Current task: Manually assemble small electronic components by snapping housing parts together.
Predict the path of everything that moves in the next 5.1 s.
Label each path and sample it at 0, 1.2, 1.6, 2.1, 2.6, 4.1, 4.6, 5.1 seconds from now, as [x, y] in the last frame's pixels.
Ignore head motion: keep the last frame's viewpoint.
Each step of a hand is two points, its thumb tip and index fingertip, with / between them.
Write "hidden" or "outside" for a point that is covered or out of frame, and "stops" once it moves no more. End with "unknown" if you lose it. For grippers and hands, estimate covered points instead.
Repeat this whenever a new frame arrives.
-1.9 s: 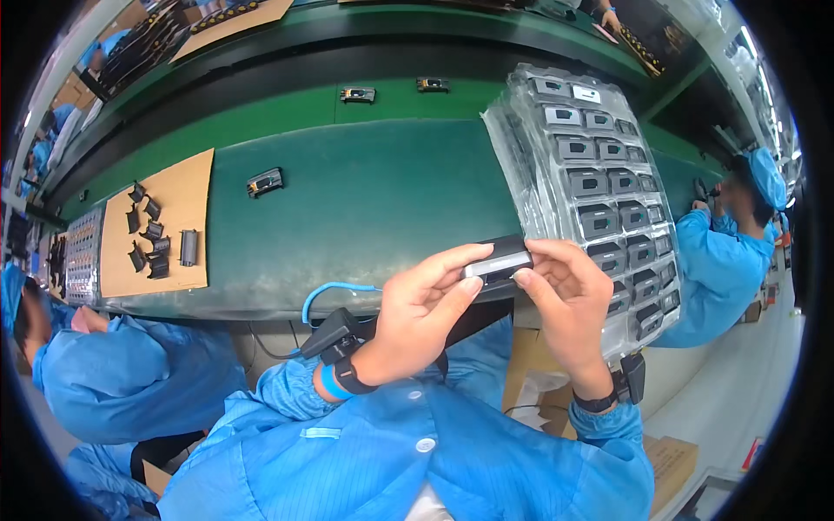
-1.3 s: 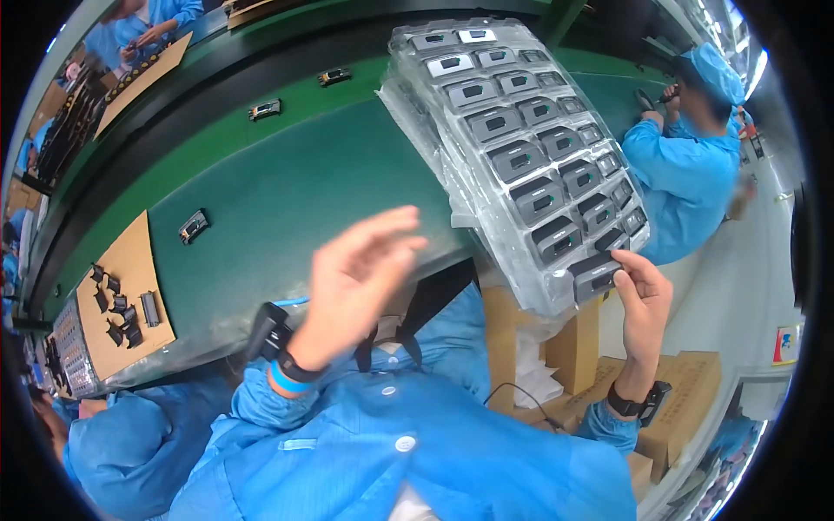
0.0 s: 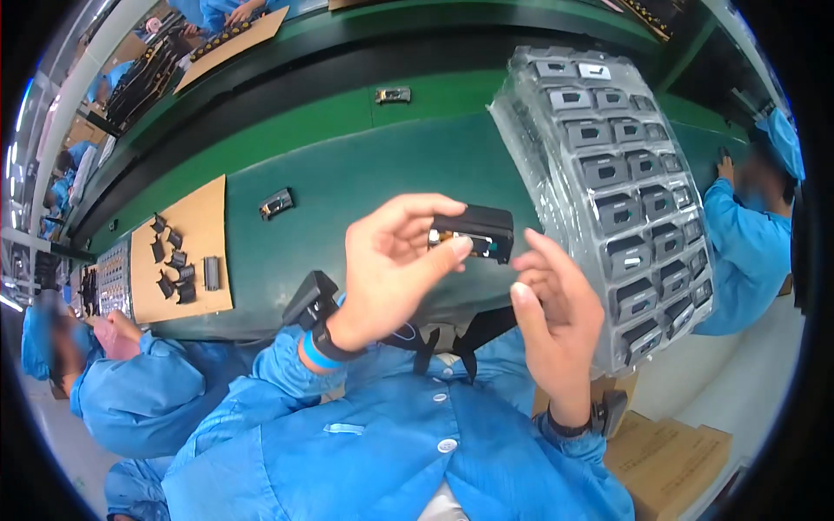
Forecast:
black electronic housing: [472, 233] [544, 308] [485, 279] [489, 284] [533, 283] [549, 277] [639, 79] [627, 82]
black electronic housing: [392, 95] [392, 95] [392, 95] [392, 95] [392, 95] [392, 95] [392, 95] [466, 81]
gray slotted cover: [702, 292] [702, 292] [702, 292] [704, 292] [564, 328] [541, 291] [638, 80] [625, 81]
left hand: [463, 241]/[458, 202] [542, 325]/[541, 290] [488, 294]/[478, 267] [492, 298]/[481, 271] [504, 279]/[517, 266] [513, 294]/[529, 256] [451, 93]/[439, 83] [461, 78]/[457, 71]
right hand: [525, 289]/[537, 242] [614, 332]/[616, 310] [688, 297]/[695, 292] [689, 296]/[702, 281] [608, 321]/[612, 296] [572, 300]/[577, 266] [647, 75]/[639, 67] [630, 77]/[621, 65]

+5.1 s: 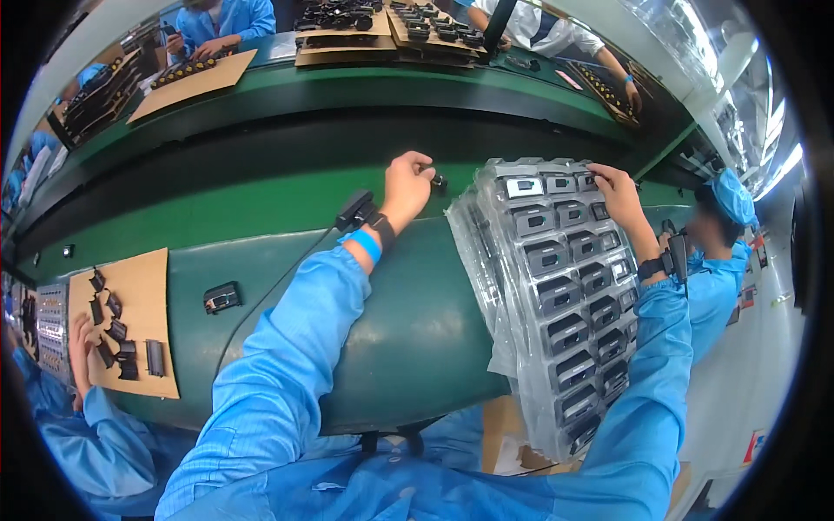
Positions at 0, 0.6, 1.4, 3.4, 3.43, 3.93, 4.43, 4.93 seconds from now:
black electronic housing: [433, 177] outside [298, 435] [427, 439] [425, 438] [365, 396] [343, 396] [332, 427]
gray slotted cover: [601, 211] [601, 211] [601, 211] [601, 211] [601, 211] [601, 211] [602, 206] [637, 209]
left hand: [426, 170]/[423, 161] [341, 380]/[340, 349] [282, 406]/[276, 387] [420, 433]/[410, 407] [417, 431]/[408, 405] [360, 401]/[347, 377] [355, 389]/[338, 364] [349, 402]/[332, 379]
right hand: [596, 177]/[589, 165] [600, 179]/[595, 164] [583, 175]/[588, 168] [636, 260]/[628, 245] [637, 237]/[629, 222] [612, 192]/[602, 179] [596, 196]/[611, 206] [651, 204]/[651, 182]

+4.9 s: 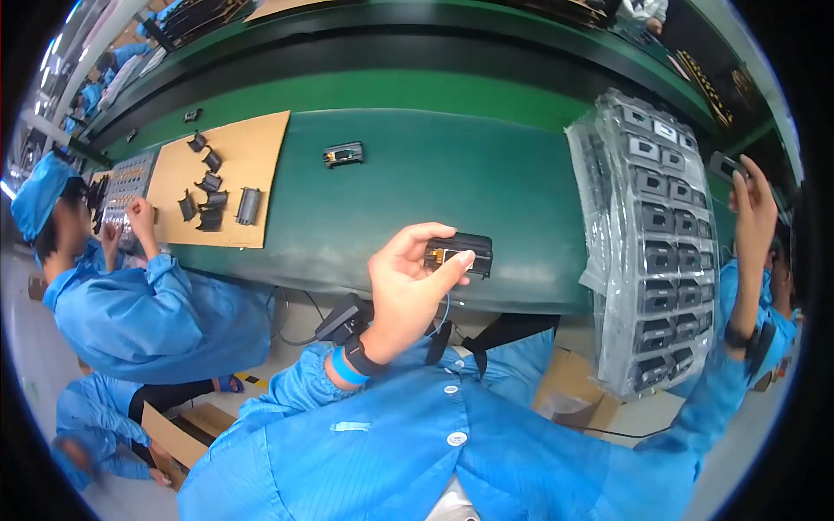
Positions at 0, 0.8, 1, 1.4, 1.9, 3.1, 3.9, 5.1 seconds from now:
black electronic housing: [459, 254] [576, 312] [576, 311] [574, 310] [572, 312] [725, 209] [700, 174] [700, 174]
black electronic housing: [343, 155] [343, 155] [343, 155] [343, 155] [343, 155] [343, 155] [348, 165] [548, 299]
gray slotted cover: [727, 167] [574, 330] [577, 327] [575, 325] [572, 326] [725, 211] [700, 174] [700, 174]
gray slotted cover: [697, 198] [697, 198] [697, 198] [697, 198] [697, 198] hidden [697, 204] [560, 275]
left hand: [465, 256]/[454, 229] [540, 317]/[556, 293] [547, 323]/[564, 294] [545, 324]/[560, 290] [544, 335]/[562, 292] [411, 156]/[408, 136] [346, 165]/[336, 151] [540, 313]/[539, 288]
right hand: [738, 176]/[740, 158] [575, 335]/[592, 307] [575, 331]/[591, 305] [579, 328]/[591, 303] [577, 327]/[588, 306] [736, 219]/[736, 203] [690, 206]/[694, 206] [567, 319]/[570, 306]

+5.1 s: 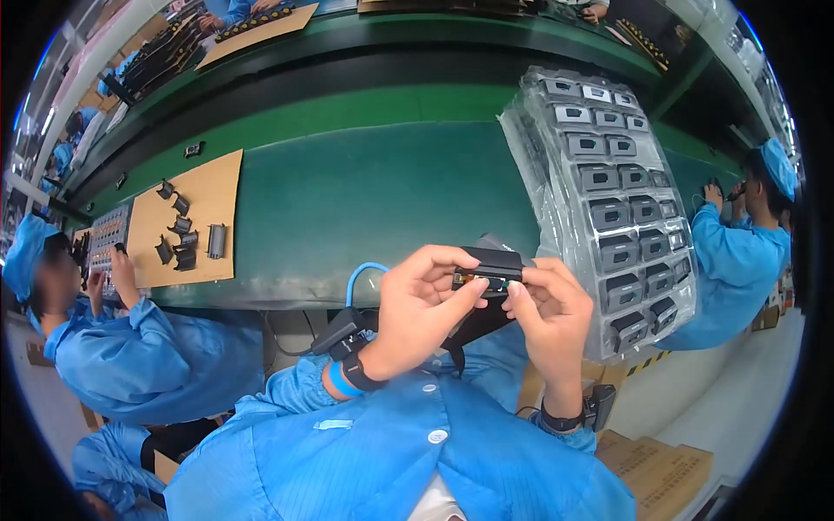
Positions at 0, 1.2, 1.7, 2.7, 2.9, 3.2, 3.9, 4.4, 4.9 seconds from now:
black electronic housing: [487, 271] [483, 259] [485, 266] [619, 167] [633, 155] [649, 141] [648, 149] stops
black electronic housing: [194, 148] [194, 148] [194, 148] [194, 148] [210, 130] [214, 133] [359, 140] [547, 251] [548, 265]
gray slotted cover: [493, 245] [492, 283] [487, 275] [620, 171] [634, 158] [650, 143] stops
left hand: [480, 285]/[474, 261] [458, 259]/[465, 246] [468, 279]/[477, 259] [273, 141]/[274, 136] [232, 131]/[222, 127] [216, 138]/[198, 137] [342, 175]/[356, 159] [531, 277]/[524, 187] [517, 305]/[526, 225]
right hand: [513, 287]/[513, 273] [517, 290]/[517, 266] [507, 283]/[514, 257] [669, 155]/[661, 144] [674, 151]/[668, 141] [664, 148]/[658, 137] [664, 155]/[664, 139] [541, 287]/[551, 246] [522, 291]/[534, 253]

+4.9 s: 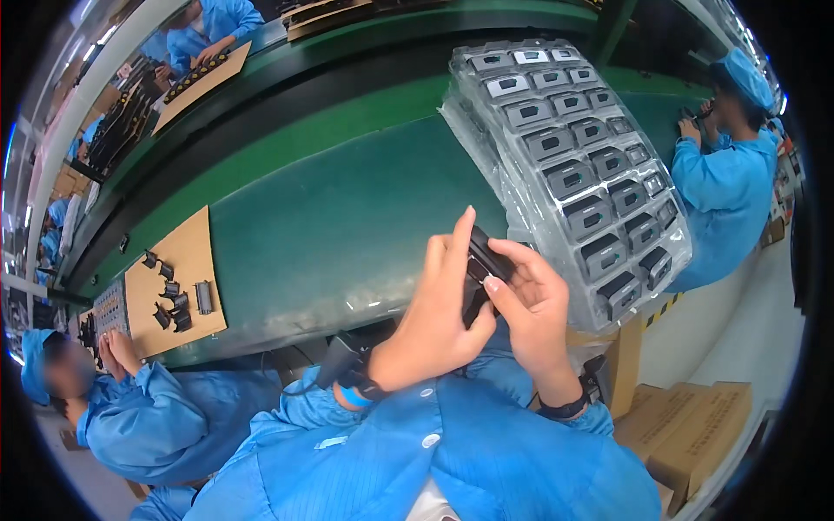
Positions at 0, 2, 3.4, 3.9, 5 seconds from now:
black electronic housing: [486, 259] [405, 281] [431, 261] [607, 175] [620, 122]
black electronic housing: [124, 242] [124, 242] [124, 242] [124, 242] [177, 189]
gray slotted cover: [619, 125] [614, 121] [435, 271] [608, 181] [620, 122]
left hand: [488, 297]/[475, 214] [410, 290]/[396, 271] [416, 281]/[423, 260] [299, 225]/[309, 209] [195, 179]/[180, 183]
right hand: [489, 282]/[493, 240] [608, 125]/[612, 125] [449, 270]/[452, 245] [628, 181]/[627, 151] [642, 206]/[639, 195]

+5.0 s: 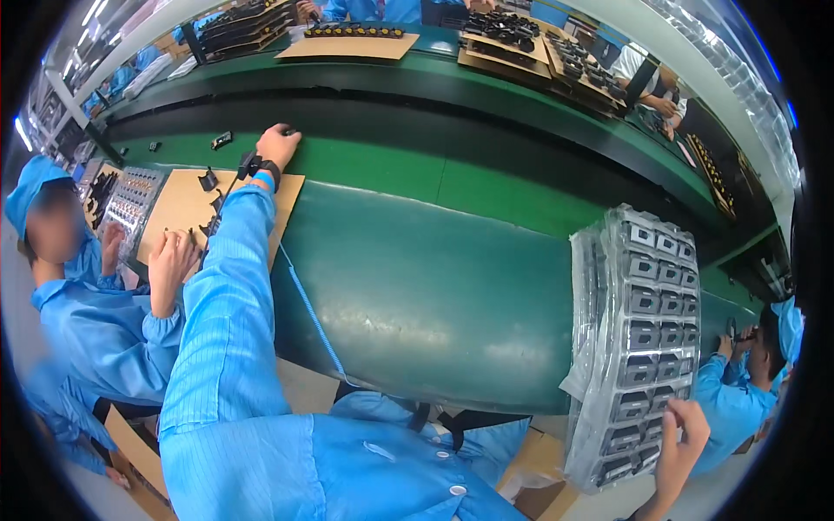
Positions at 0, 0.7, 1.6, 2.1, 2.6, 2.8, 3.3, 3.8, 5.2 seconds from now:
black electronic housing: [287, 132] [544, 417] [559, 433] [551, 431] [537, 420] [557, 425] [576, 431] [562, 429] [556, 437]
gray slotted cover: [681, 396] [681, 396] [681, 396] [681, 396] [678, 390] [690, 393] [540, 424] [532, 418] [521, 423]
left hand: [307, 132]/[288, 124] [519, 412]/[527, 362] [497, 410]/[503, 383] [495, 410]/[498, 386] [488, 400]/[488, 377] [514, 408]/[518, 385] [521, 401]/[532, 390] [518, 424]/[532, 400] [505, 420]/[522, 402]
right hand: [668, 419]/[672, 410] [542, 400]/[544, 374] [518, 419]/[529, 394] [674, 419]/[680, 415] [673, 389]/[675, 394] [700, 398]/[702, 398] [556, 428]/[562, 411] [547, 419]/[555, 402] [515, 434]/[543, 411]

